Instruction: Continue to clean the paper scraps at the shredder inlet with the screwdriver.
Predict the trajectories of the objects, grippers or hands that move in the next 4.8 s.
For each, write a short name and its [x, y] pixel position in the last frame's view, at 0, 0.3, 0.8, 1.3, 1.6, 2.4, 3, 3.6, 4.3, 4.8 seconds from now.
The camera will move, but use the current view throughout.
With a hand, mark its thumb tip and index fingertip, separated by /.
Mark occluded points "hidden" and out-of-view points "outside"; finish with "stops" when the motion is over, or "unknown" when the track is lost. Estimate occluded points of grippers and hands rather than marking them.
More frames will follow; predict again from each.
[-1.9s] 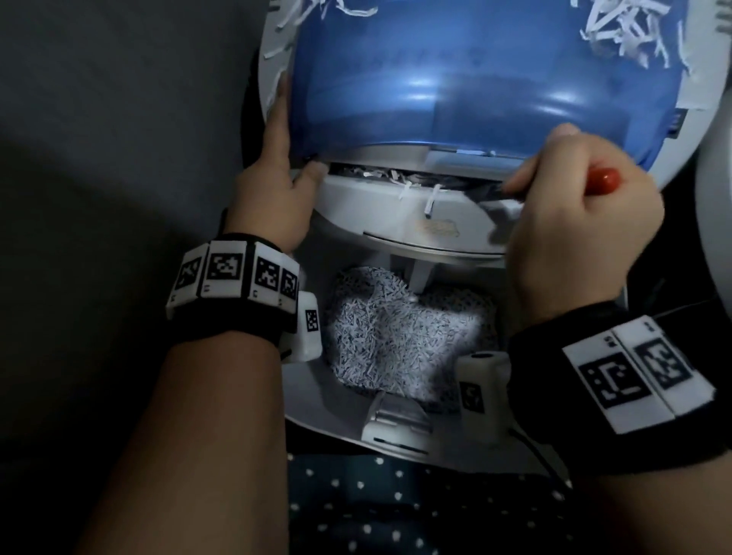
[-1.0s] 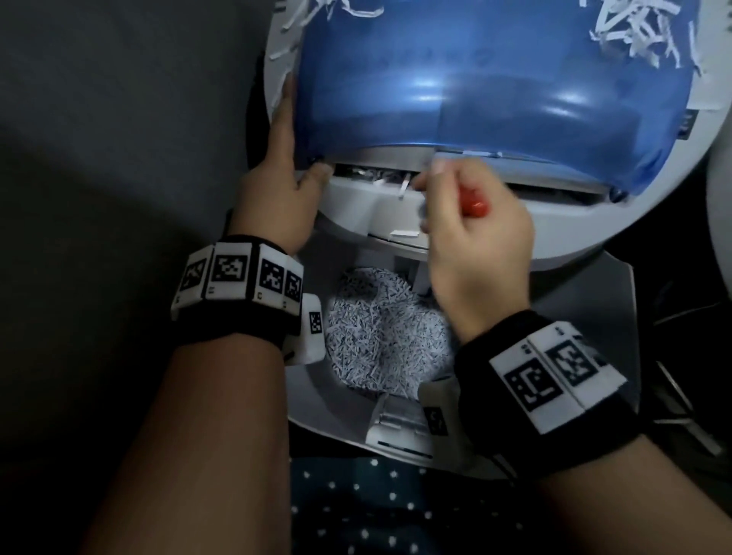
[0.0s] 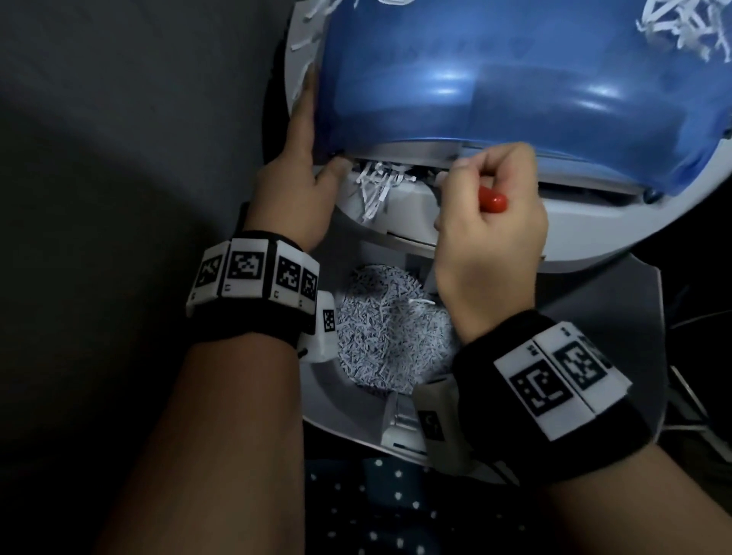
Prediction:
red-handled screwdriver-like tool: [485, 198] [440, 196] [478, 192] [438, 210] [453, 167] [445, 180] [466, 211] [495, 235] [430, 221] [455, 234]
right hand: [463, 163]/[462, 181] [405, 166]/[408, 174] [447, 152]/[437, 179] [410, 155]/[384, 188] [482, 96]/[429, 151] [476, 125]/[440, 184] [436, 164]/[418, 189] [472, 189]/[450, 215] [404, 198]/[389, 197] [428, 176]/[406, 234]

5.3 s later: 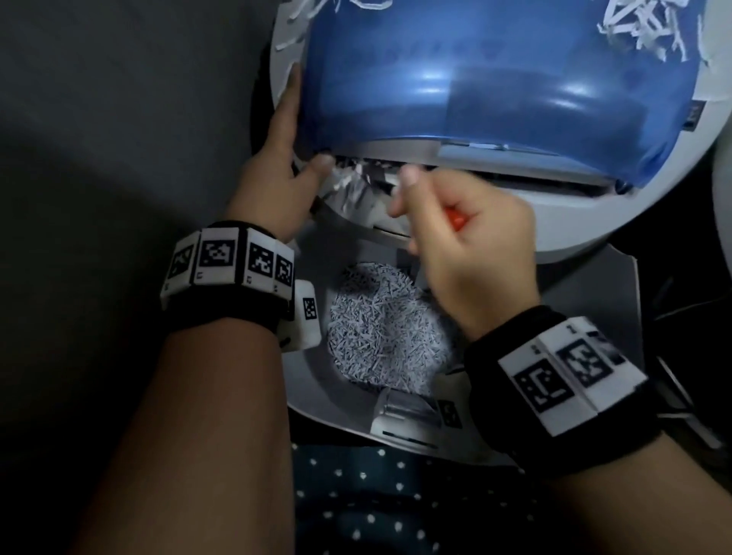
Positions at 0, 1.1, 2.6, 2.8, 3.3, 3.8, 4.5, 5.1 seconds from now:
red-handled screwdriver-like tool: [451, 216] [402, 209] [493, 211] [534, 230] [494, 211] [505, 196] [501, 185] [401, 176]
translucent blue shredder cover: [499, 73] [494, 68] [492, 51] [491, 58] [495, 60] [501, 56] stops
left hand: [325, 159]/[294, 65] [325, 156]/[292, 65] [329, 149]/[294, 59] [327, 148]/[291, 57] [329, 148]/[291, 57] [321, 172]/[296, 67] [322, 162]/[263, 70] [327, 168]/[269, 74]
right hand: [410, 169]/[402, 213] [368, 172]/[365, 197] [470, 166]/[458, 201] [513, 159]/[463, 209] [454, 159]/[431, 189] [483, 146]/[447, 186] [460, 122]/[421, 177] [357, 130]/[361, 180]

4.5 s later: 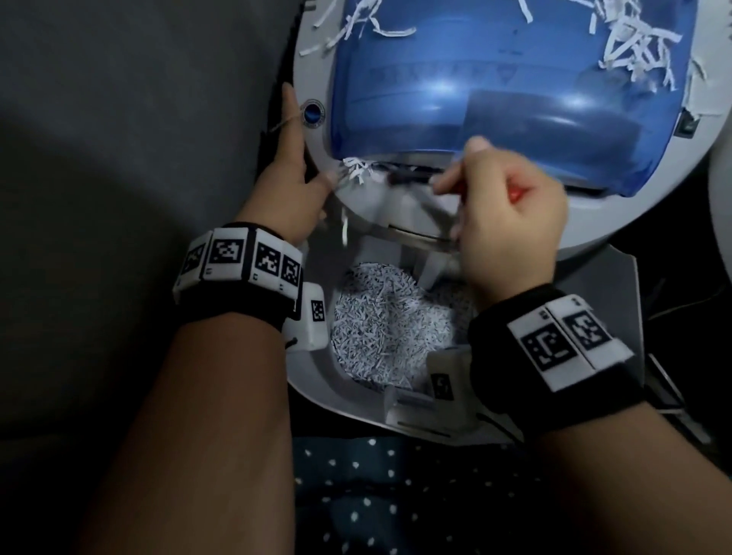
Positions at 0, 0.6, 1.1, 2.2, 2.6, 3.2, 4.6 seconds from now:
red-handled screwdriver-like tool: [514, 193] [419, 184] [569, 212] [496, 179] [484, 183] [454, 184] [483, 175]
left hand: [338, 169]/[283, 82] [342, 175]/[289, 85] [375, 218]/[305, 61] [378, 215]/[308, 67] [386, 220]/[308, 69] [381, 219]/[312, 70] [380, 231]/[312, 68]
right hand: [476, 136]/[439, 186] [380, 142]/[380, 187] [552, 165]/[523, 201] [458, 117]/[419, 172] [454, 122]/[425, 183] [423, 139]/[423, 183] [448, 118]/[438, 171]

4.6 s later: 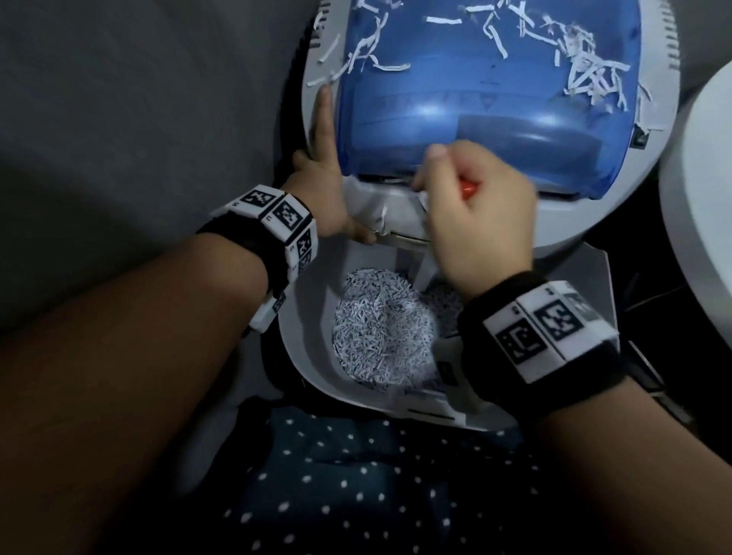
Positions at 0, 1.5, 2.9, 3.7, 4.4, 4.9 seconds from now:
red-handled screwdriver-like tool: [465, 189] [574, 208] [564, 200] [459, 218] [489, 195] [476, 167]
left hand: [375, 240]/[310, 97] [383, 226]/[314, 96] [380, 228]/[312, 96] [383, 225]/[310, 98] [378, 241]/[311, 101] [384, 234]/[312, 101]
right hand: [434, 143]/[427, 186] [567, 165]/[528, 201] [541, 151]/[498, 197] [430, 181]/[413, 203] [454, 154]/[429, 200] [448, 122]/[426, 170]

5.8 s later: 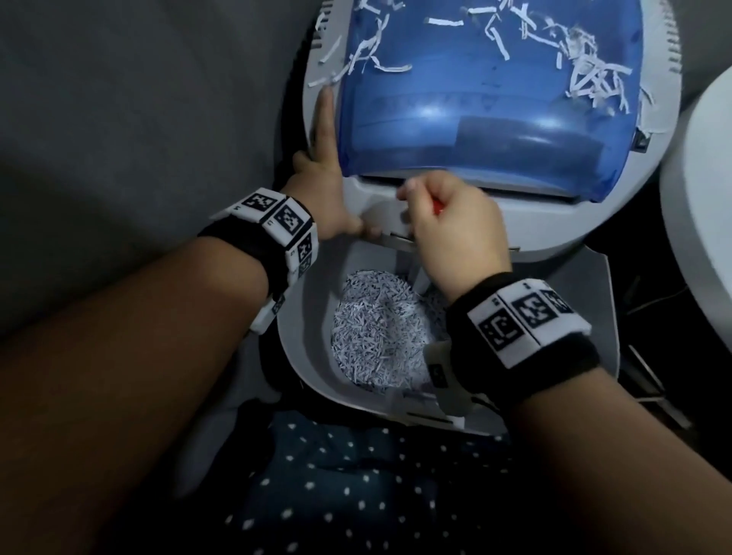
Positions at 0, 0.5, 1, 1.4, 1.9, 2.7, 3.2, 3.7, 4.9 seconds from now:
red-handled screwdriver-like tool: [437, 206] [460, 217] [510, 211] [511, 209] [466, 181] [454, 180] [411, 201] [438, 199] [464, 221]
right hand: [409, 173]/[400, 199] [429, 187]/[414, 211] [478, 168]/[449, 200] [480, 168]/[458, 205] [433, 138]/[416, 173] [416, 145]/[401, 187] [379, 169]/[377, 202] [412, 169]/[416, 209] [434, 193]/[418, 211]

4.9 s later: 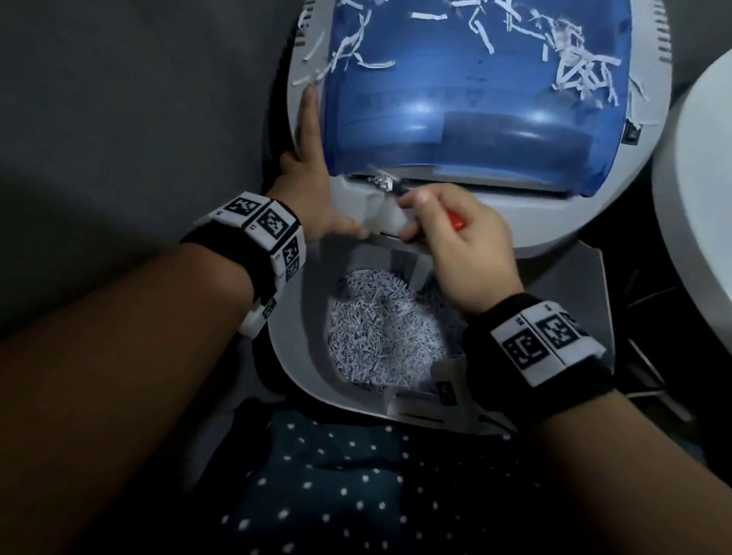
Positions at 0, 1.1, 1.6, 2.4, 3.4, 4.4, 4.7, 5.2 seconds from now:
red-handled screwdriver-like tool: [452, 219] [432, 213] [470, 189] [426, 179] [452, 188] [566, 199] [481, 220] [481, 201]
right hand: [422, 191]/[405, 209] [397, 184]/[380, 200] [439, 150]/[414, 188] [393, 139]/[386, 185] [420, 160]/[419, 200] [553, 155]/[508, 187] [454, 183]/[427, 199] [460, 163]/[435, 193]

